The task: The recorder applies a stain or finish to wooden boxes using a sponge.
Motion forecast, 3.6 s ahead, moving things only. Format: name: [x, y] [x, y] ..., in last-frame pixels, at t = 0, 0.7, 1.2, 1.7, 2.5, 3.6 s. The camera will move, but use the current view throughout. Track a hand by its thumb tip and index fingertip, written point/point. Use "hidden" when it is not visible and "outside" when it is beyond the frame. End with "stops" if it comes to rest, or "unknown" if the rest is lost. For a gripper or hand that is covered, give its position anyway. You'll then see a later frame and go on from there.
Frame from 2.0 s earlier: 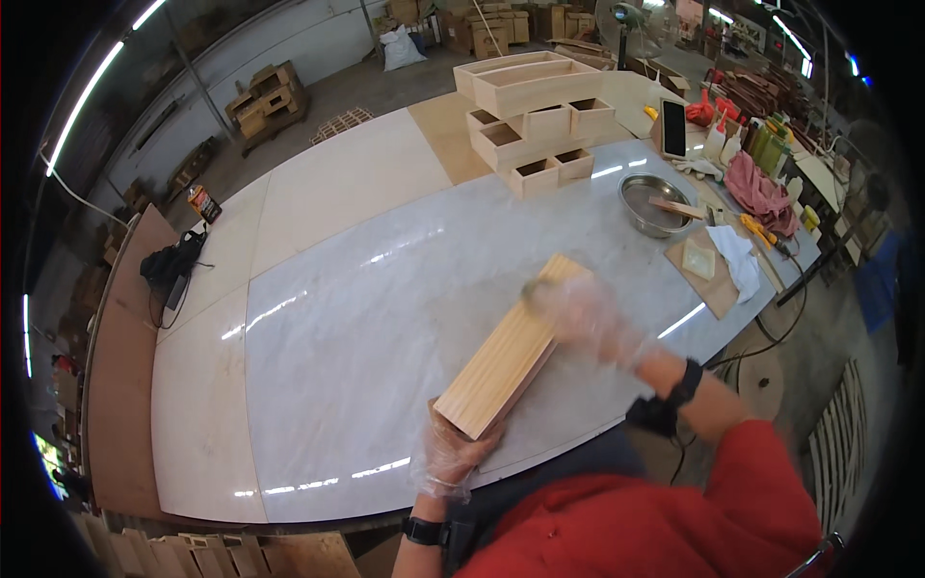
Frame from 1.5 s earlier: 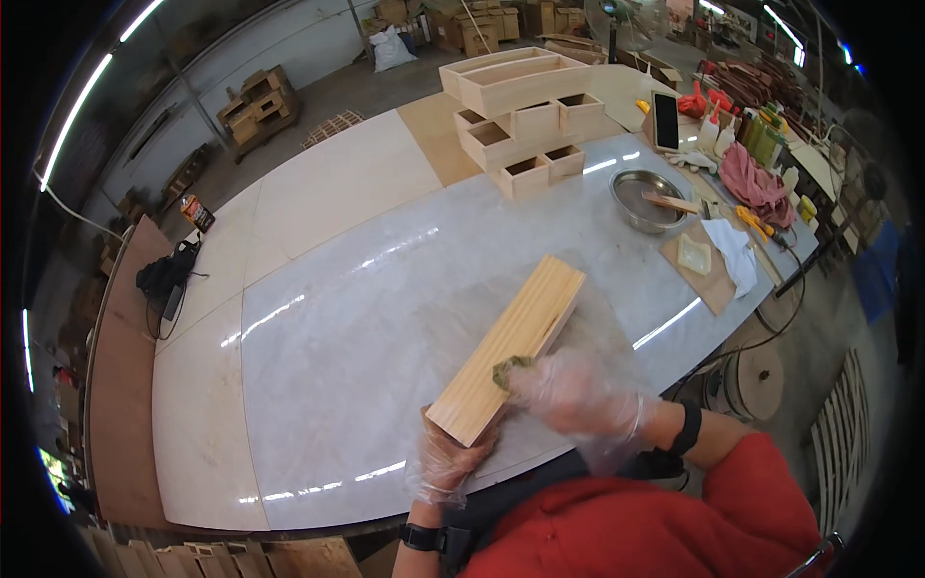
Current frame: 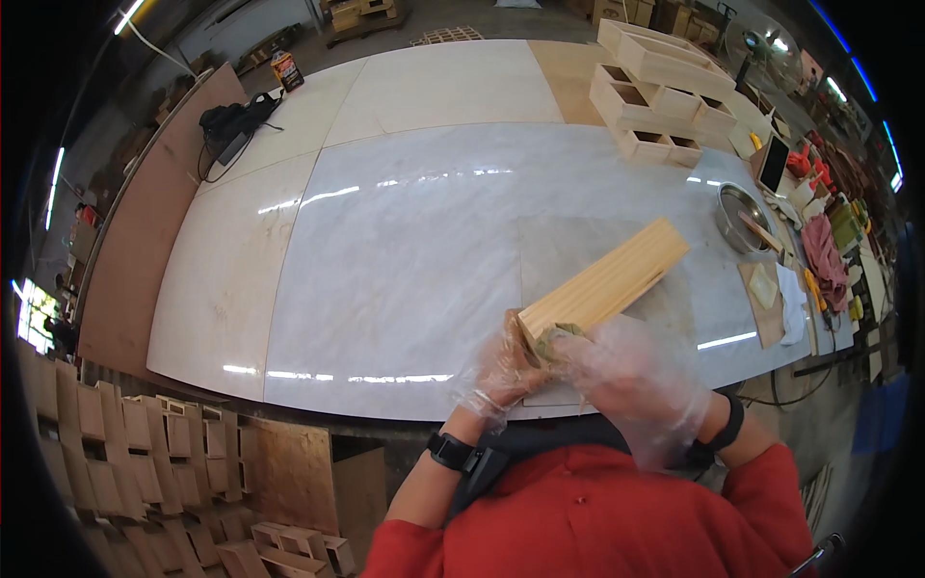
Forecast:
green-stained sponge: [561, 340] [519, 318] [589, 321] [714, 242] [736, 235] [723, 204]
long wooden box: [603, 289] [607, 286] [589, 290] [580, 290] [546, 244] [667, 249]
left hand: [560, 359]/[531, 312] [555, 366]/[545, 335] [555, 365]/[524, 320] [532, 363]/[523, 315] [540, 305]/[464, 208] [671, 315]/[650, 254]
right hand: [575, 370]/[557, 353] [527, 351]/[514, 327] [604, 337]/[594, 311] [718, 254]/[719, 244] [738, 248]/[738, 244] [725, 239]/[724, 220]

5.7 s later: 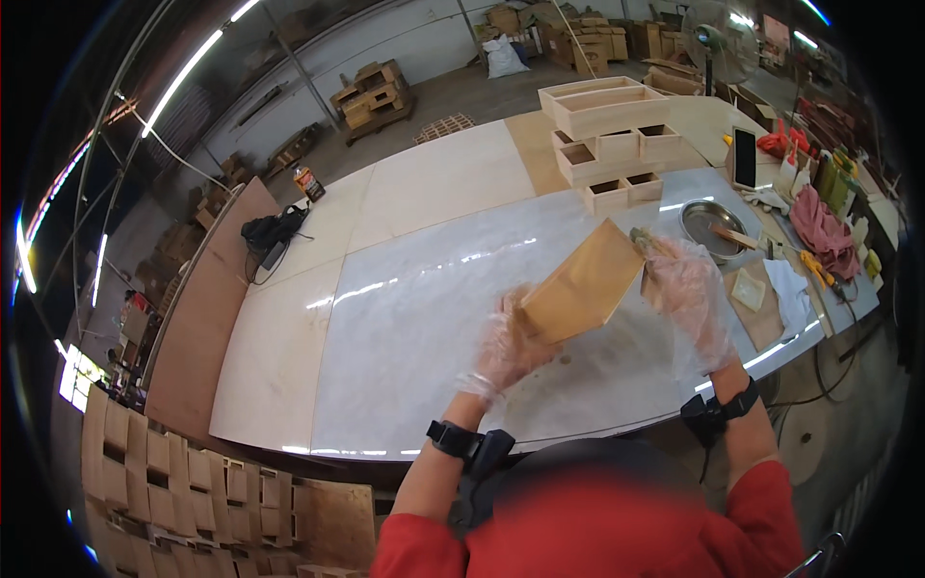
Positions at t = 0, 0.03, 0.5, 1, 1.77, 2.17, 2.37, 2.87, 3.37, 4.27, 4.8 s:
green-stained sponge: [643, 246] [645, 245] [602, 305] [643, 279] [623, 286] [603, 273] [493, 350] [506, 331] [616, 288] [625, 287] [610, 288]
long wooden box: [584, 286] [588, 285] [577, 279] [532, 278] [560, 331] [559, 338] [572, 328] [568, 329] [559, 338] [560, 327] [557, 327]
left hand: [558, 343]/[528, 281] [560, 343]/[532, 278] [578, 337]/[547, 291] [517, 308]/[501, 292] [516, 400]/[470, 350] [539, 393]/[491, 335] stops
right hand: [648, 254]/[646, 239] [650, 254]/[648, 240] [609, 324]/[605, 289] [650, 292]/[647, 276] [626, 304]/[621, 294] [598, 311]/[592, 295] [519, 357]/[511, 346] [547, 348]/[542, 337] [621, 312]/[623, 305] [631, 299]/[635, 290] [610, 301]/[613, 288]

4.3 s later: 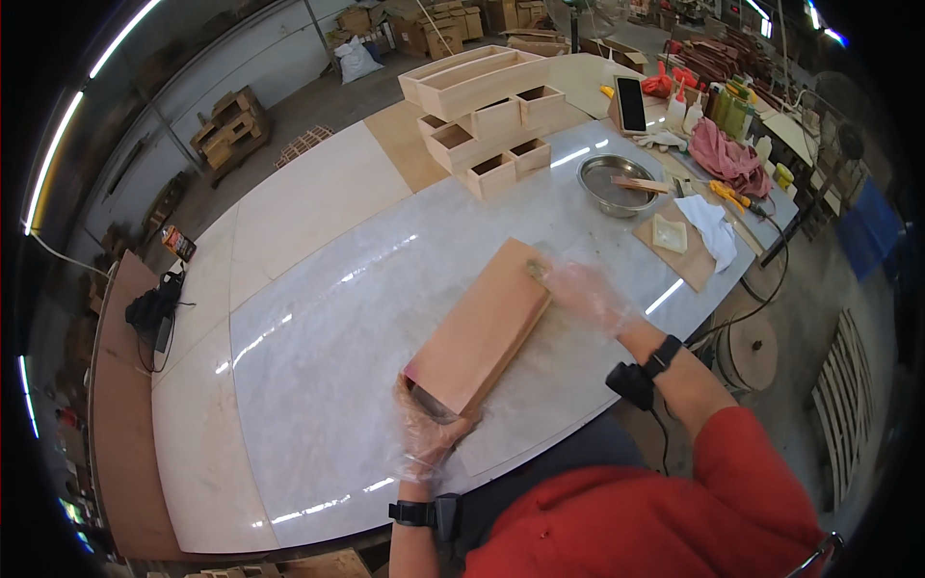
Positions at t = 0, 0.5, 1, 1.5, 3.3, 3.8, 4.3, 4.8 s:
green-stained sponge: [538, 269] [521, 274] [486, 335] [408, 356] hidden [545, 286] [500, 412] [634, 304]
long wooden box: [480, 332] [477, 333] [482, 331] [493, 320] outside hidden hidden hidden
left hand: [479, 415]/[413, 367] [476, 414]/[412, 370] [479, 407]/[410, 367] [487, 408]/[426, 360] outside outside outside [393, 202]/[376, 191]
right hand: [548, 280]/[549, 269] [526, 288]/[525, 274] [505, 351]/[500, 345] [429, 376]/[426, 366] unknown

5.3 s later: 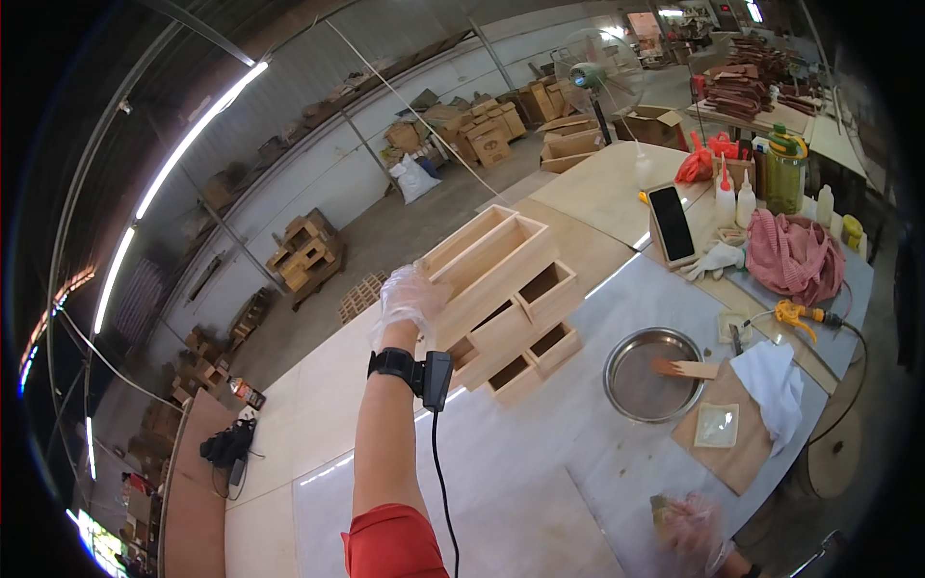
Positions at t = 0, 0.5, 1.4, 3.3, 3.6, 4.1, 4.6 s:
green-stained sponge: [662, 514] [664, 514] [601, 481] [657, 499] [636, 567] [566, 481] [457, 526]
long wooden box: [462, 246] [411, 265] [499, 551] [483, 571] [480, 575] outside outside
long wooden box: [491, 275] [467, 313] outside outside outside outside outside
left hand: [446, 280]/[426, 264] [397, 321]/[386, 314] outside/[473, 575] outside outside/[473, 577] outside outside/[468, 572]
right hand: [663, 523]/[662, 517] [667, 517]/[667, 505] [611, 485]/[601, 476] [677, 492]/[671, 468] outside/[640, 568] [576, 489]/[564, 475] [475, 530]/[478, 523]

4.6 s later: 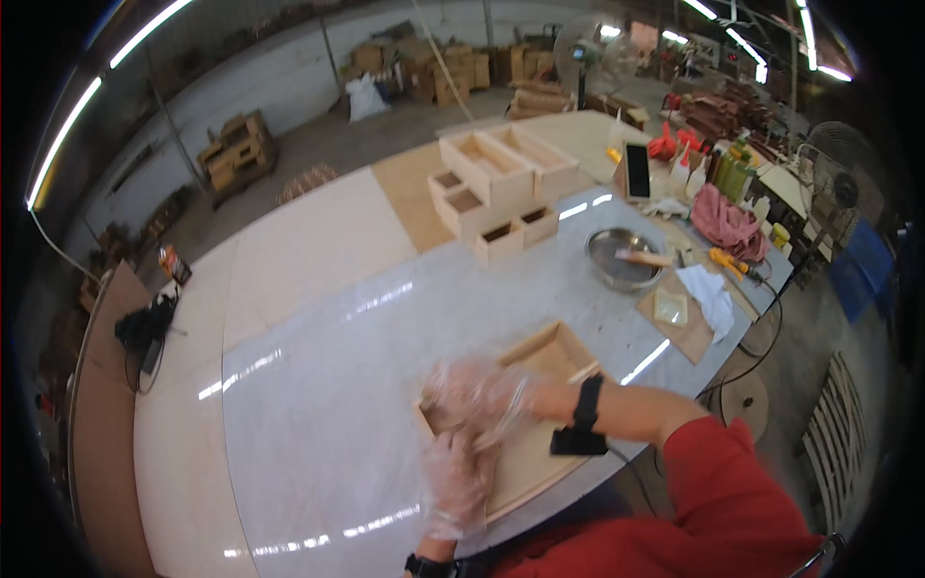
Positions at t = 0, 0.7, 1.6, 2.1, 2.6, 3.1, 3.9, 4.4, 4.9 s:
green-stained sponge: [431, 390] [429, 406] [531, 363] [504, 386] [495, 426] [527, 413] [561, 331] [429, 397] [440, 386]
long wooden box: [513, 368] [460, 414] [460, 414] [464, 411] [500, 414] [519, 405] [508, 403] [511, 399] [524, 393]
left hand: [487, 448]/[468, 425] [470, 463]/[440, 443] [467, 468]/[424, 442] [468, 458]/[454, 438] [470, 467]/[455, 440] [469, 468]/[457, 447] [471, 464]/[430, 424] [481, 458]/[431, 427] [481, 456]/[429, 423]
right hand: [452, 393]/[453, 387] [449, 433]/[443, 426] [544, 383]/[524, 368] [520, 405]/[505, 387] [519, 443]/[512, 435] [529, 428]/[537, 423] [580, 346]/[570, 332] [455, 423]/[446, 418] [466, 399]/[460, 395]

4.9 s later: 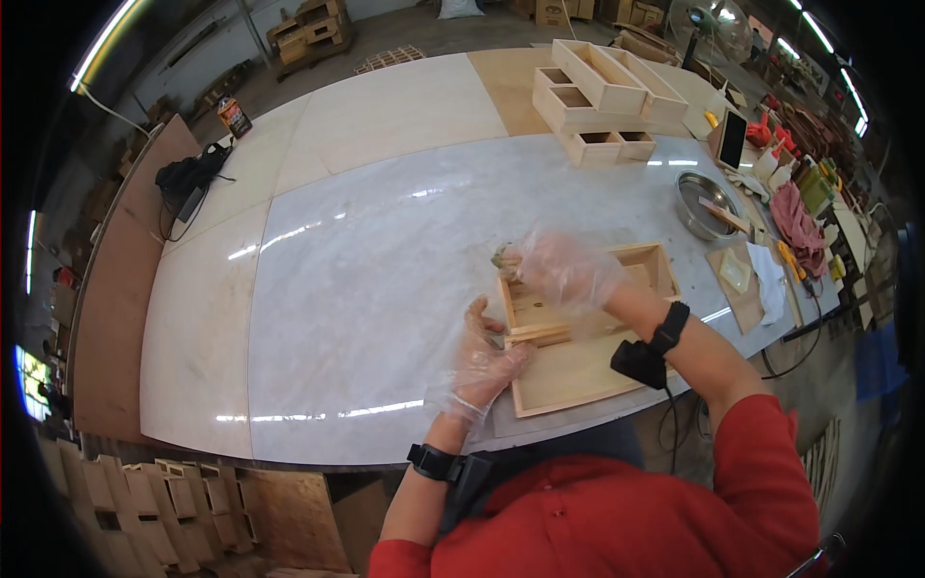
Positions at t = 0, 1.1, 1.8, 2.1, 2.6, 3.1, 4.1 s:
green-stained sponge: [507, 260] [540, 318] [538, 320] [510, 375] [526, 407] [627, 380] [606, 318]
long wooden box: [585, 368] [584, 367] [587, 373] [610, 358] [602, 355] [589, 357] [569, 368]
left hand: [525, 347]/[479, 302] [536, 414]/[492, 334] [552, 421]/[511, 343] [554, 420]/[520, 342] [545, 417]/[508, 344] [539, 418]/[505, 341] [531, 425]/[500, 351]
right hand: [530, 280]/[525, 275] [567, 331]/[544, 324] [558, 336]/[534, 331] [533, 395]/[509, 393] [544, 440]/[524, 432] [633, 408]/[625, 392] [622, 343]/[611, 329]

